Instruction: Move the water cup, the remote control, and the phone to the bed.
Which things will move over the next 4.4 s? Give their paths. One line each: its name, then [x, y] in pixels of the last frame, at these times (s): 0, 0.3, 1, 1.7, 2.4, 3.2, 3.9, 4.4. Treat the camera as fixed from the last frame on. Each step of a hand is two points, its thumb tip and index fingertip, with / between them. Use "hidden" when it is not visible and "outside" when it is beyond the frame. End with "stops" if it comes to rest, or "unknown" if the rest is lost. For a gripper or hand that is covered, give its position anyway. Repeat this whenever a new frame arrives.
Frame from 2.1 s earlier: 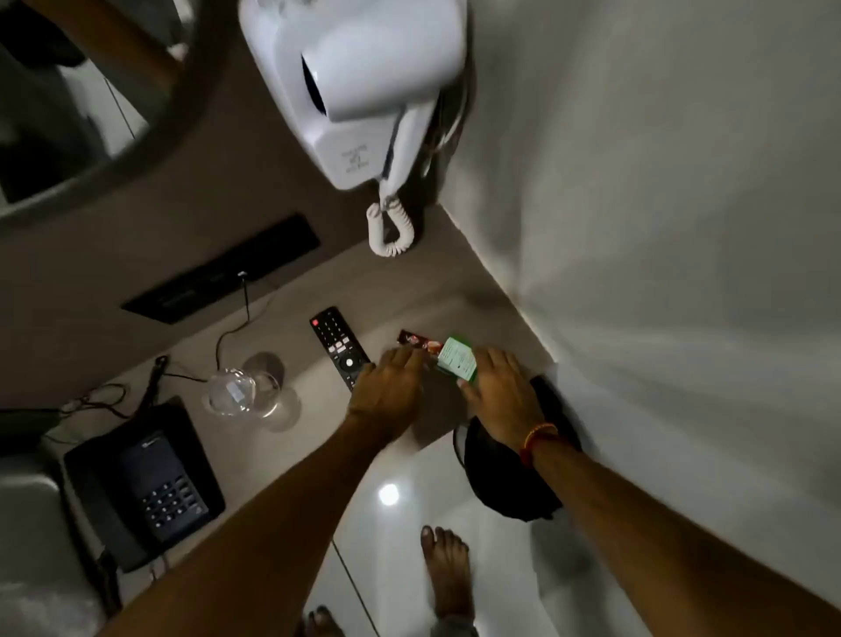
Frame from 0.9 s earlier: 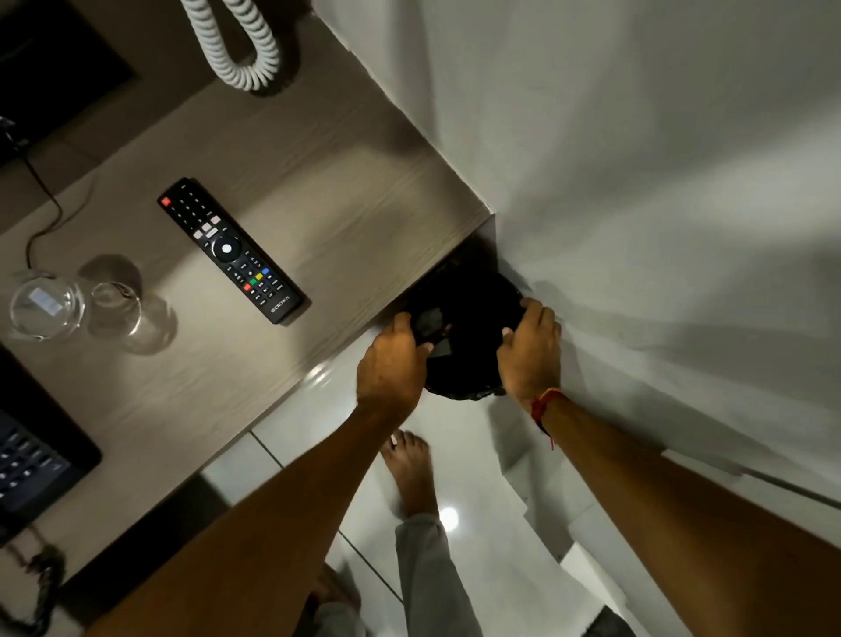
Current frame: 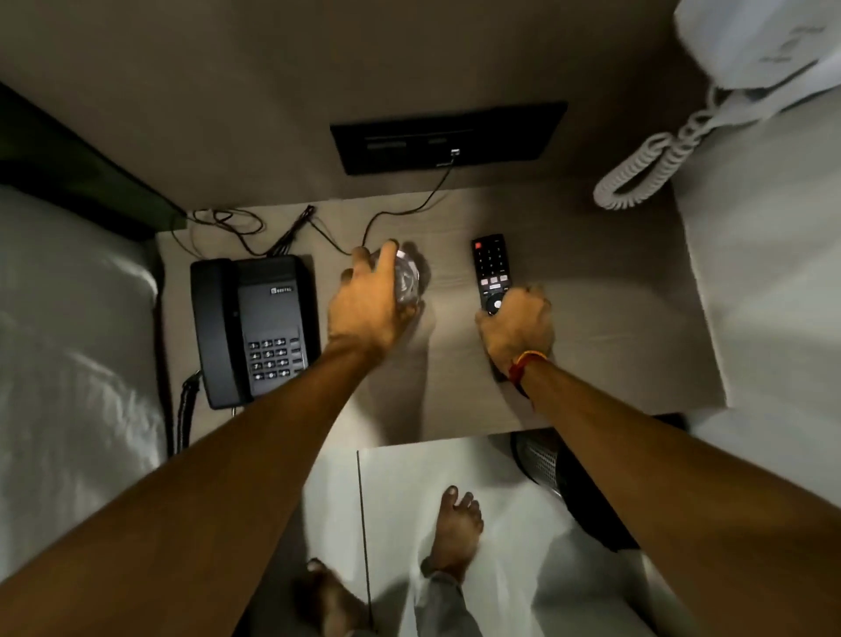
clear glass cup: [398, 278] [373, 298] outside outside outside outside outside hidden
black remote control: [497, 302] [475, 308] outside outside stops
black desk phone: [254, 328] [254, 328] [254, 328] [254, 328] [269, 319] outside outside outside
left hand: [421, 310]/[393, 251] [396, 333]/[365, 267] outside outside [223, 354]/[213, 350] outside outside outside/[526, 519]
right hand: [479, 310]/[509, 306] [437, 319]/[469, 326] outside outside [267, 345]/[284, 329] outside outside outside/[643, 565]

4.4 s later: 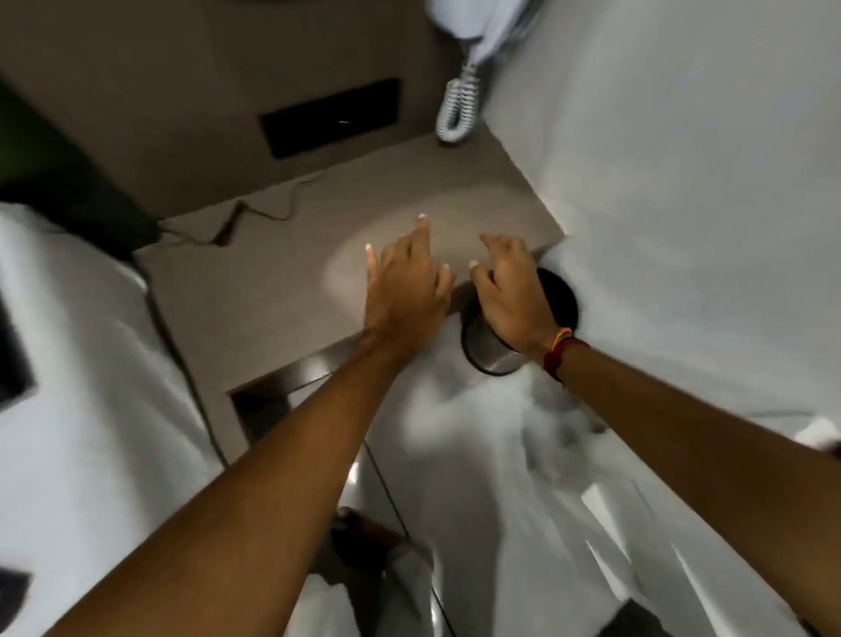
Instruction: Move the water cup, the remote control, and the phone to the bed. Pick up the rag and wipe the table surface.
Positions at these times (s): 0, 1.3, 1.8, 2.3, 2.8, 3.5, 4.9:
red rag: hidden outside [346, 295] [253, 331] [252, 302] [336, 289] [426, 257]
left hand: [458, 269]/[434, 222] outside [309, 294]/[307, 295] [230, 365]/[223, 348] [232, 357]/[219, 334] [275, 307]/[227, 307] [304, 295]/[261, 290]
right hand: [493, 267]/[501, 240] outside [344, 282]/[354, 270] [250, 329]/[256, 283] [244, 329]/[218, 300] [337, 319]/[314, 306] [425, 288]/[402, 264]

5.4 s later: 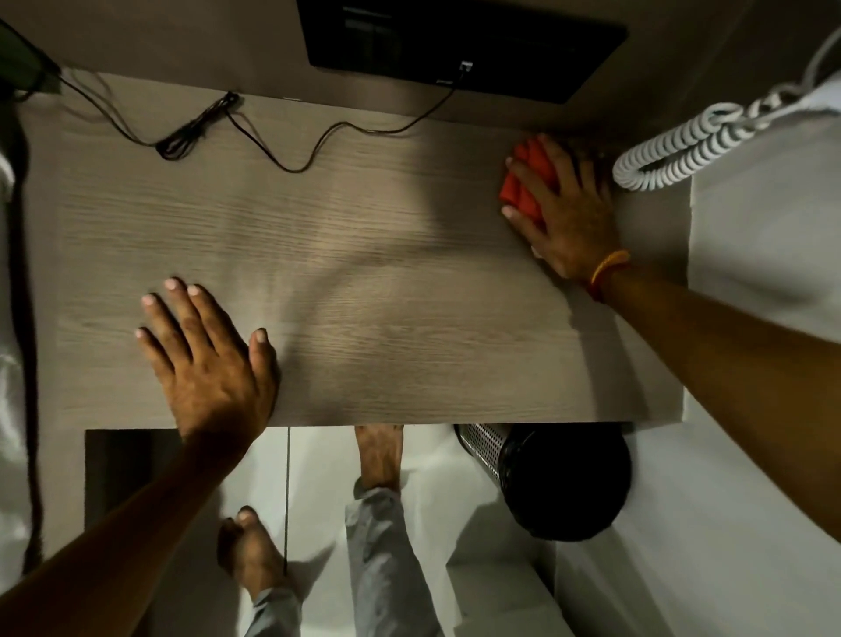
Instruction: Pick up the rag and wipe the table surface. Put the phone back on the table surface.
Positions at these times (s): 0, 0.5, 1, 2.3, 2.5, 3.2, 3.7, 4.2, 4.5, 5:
black desk phone: hidden hidden hidden outside outside [86, 271] [180, 238] [169, 242] stops
red rag: [532, 181] [634, 361] [386, 354] [281, 364] stops
right hand: [511, 219]/[519, 173] [610, 371]/[629, 329] [326, 372]/[339, 317] outside outside [91, 266]/[163, 214] [176, 254]/[250, 204] [178, 216]/[246, 175] outside outside

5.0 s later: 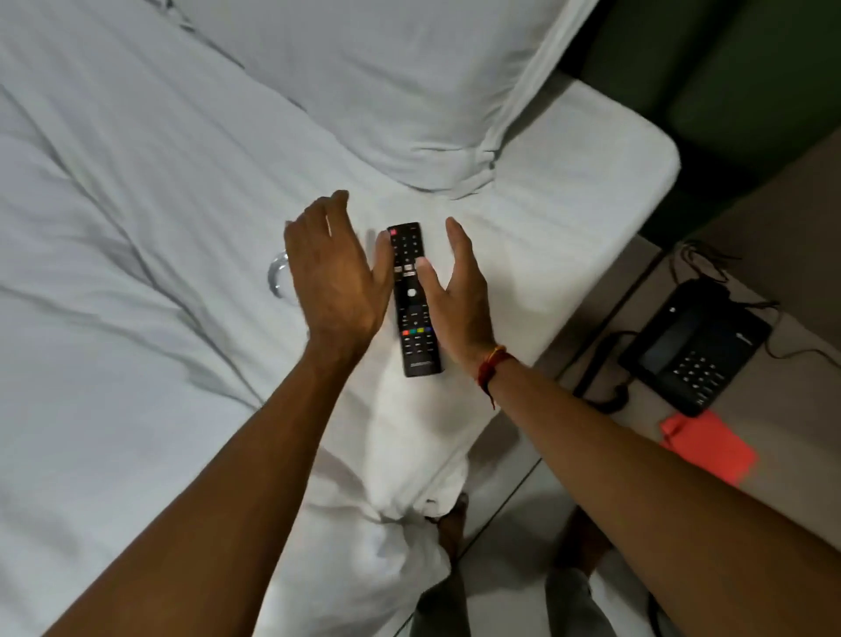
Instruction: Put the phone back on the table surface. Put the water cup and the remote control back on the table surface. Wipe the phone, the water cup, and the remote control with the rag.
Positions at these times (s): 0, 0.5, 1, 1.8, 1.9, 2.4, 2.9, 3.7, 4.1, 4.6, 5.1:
clear glass cup: [281, 276] [316, 274] [504, 238] outside outside outside outside stops
black remote control: [413, 298] [412, 293] [593, 264] outside outside outside outside stops
red rag: [710, 445] [710, 445] [710, 445] [710, 445] [710, 445] [710, 445] [708, 448] [763, 295] [729, 321] [716, 365] [749, 339]
left hand: [374, 233]/[332, 204] [349, 286]/[285, 258] [578, 261]/[525, 211] outside outside outside [759, 403]/[735, 331] [659, 418]/[637, 345] [655, 415]/[636, 348] [653, 418]/[634, 349] [661, 420]/[635, 348]
right hand: [416, 262]/[449, 224] [394, 297]/[427, 264] [588, 260]/[616, 256] outside outside outside [712, 445]/[737, 440] [763, 321]/[782, 284] [708, 361]/[707, 318] [746, 363]/[732, 338] [718, 359]/[733, 322]

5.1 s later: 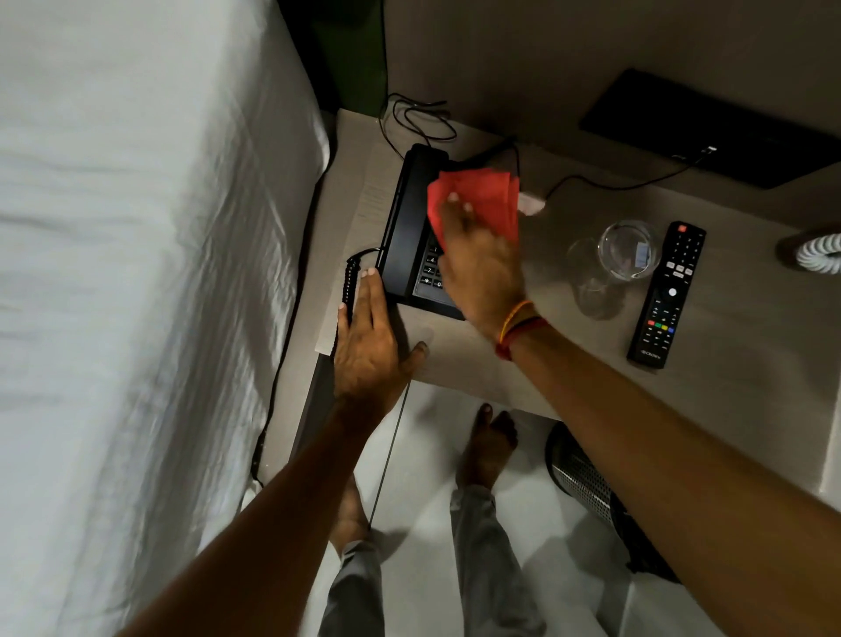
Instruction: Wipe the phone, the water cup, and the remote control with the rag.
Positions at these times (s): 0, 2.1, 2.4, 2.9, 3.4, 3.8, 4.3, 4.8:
clear glass cup: [623, 253] [649, 226] [582, 227] [600, 278] [593, 235] [574, 245] [562, 254] [562, 254]
black remote control: [668, 294] [668, 294] [668, 294] [668, 294] [668, 294] [668, 294] [668, 294] [686, 284]
red rag: [476, 208] [696, 216] [670, 232] [677, 228] [668, 265] [736, 335] [735, 314] [708, 312]
left hand: [430, 344]/[368, 274] [737, 245]/[644, 201] [635, 259]/[600, 218] [677, 253]/[669, 237] [644, 248]/[657, 225] [622, 282]/[594, 216] [690, 293]/[690, 242] [686, 282]/[688, 291]
right hand: [453, 247]/[452, 193] [700, 268]/[692, 203] [699, 291]/[658, 244] [678, 283]/[658, 231] [674, 298]/[669, 249] [789, 307]/[769, 301] [763, 288]/[752, 297] [719, 296]/[708, 294]

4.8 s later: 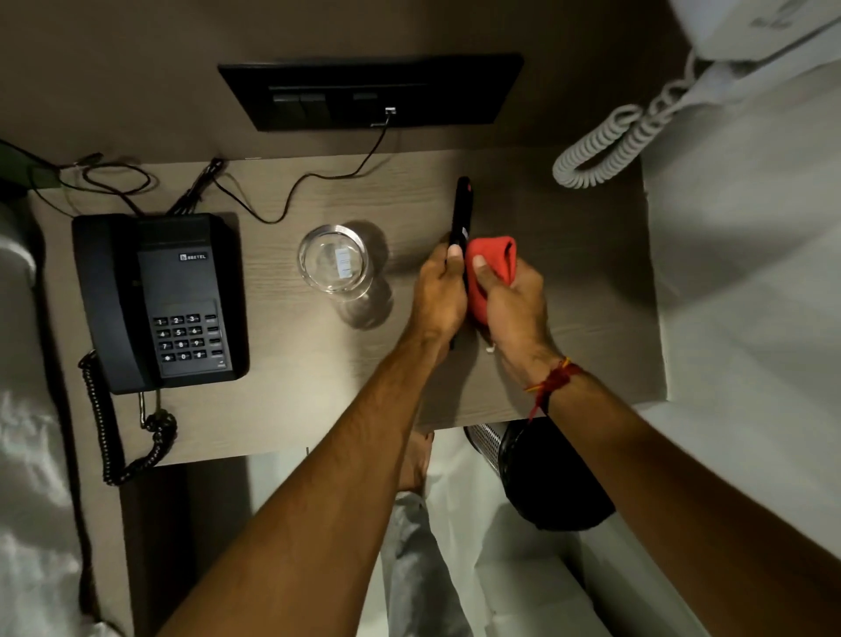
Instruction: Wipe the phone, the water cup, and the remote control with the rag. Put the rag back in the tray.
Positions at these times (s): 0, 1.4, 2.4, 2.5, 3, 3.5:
black remote control: [460, 250] [473, 264] [463, 277] [461, 278] [470, 296] [470, 296]
red rag: [490, 272] [495, 268] [507, 324] [511, 321] [648, 491] outside
left hand: [449, 252]/[466, 256] [456, 251]/[504, 254] [454, 270]/[445, 271] [455, 270]/[440, 268] [662, 468]/[652, 451] outside
right hand: [479, 258]/[476, 257] [512, 321]/[473, 253] [496, 293]/[493, 292] [506, 287]/[503, 286] [692, 485]/[678, 453] outside

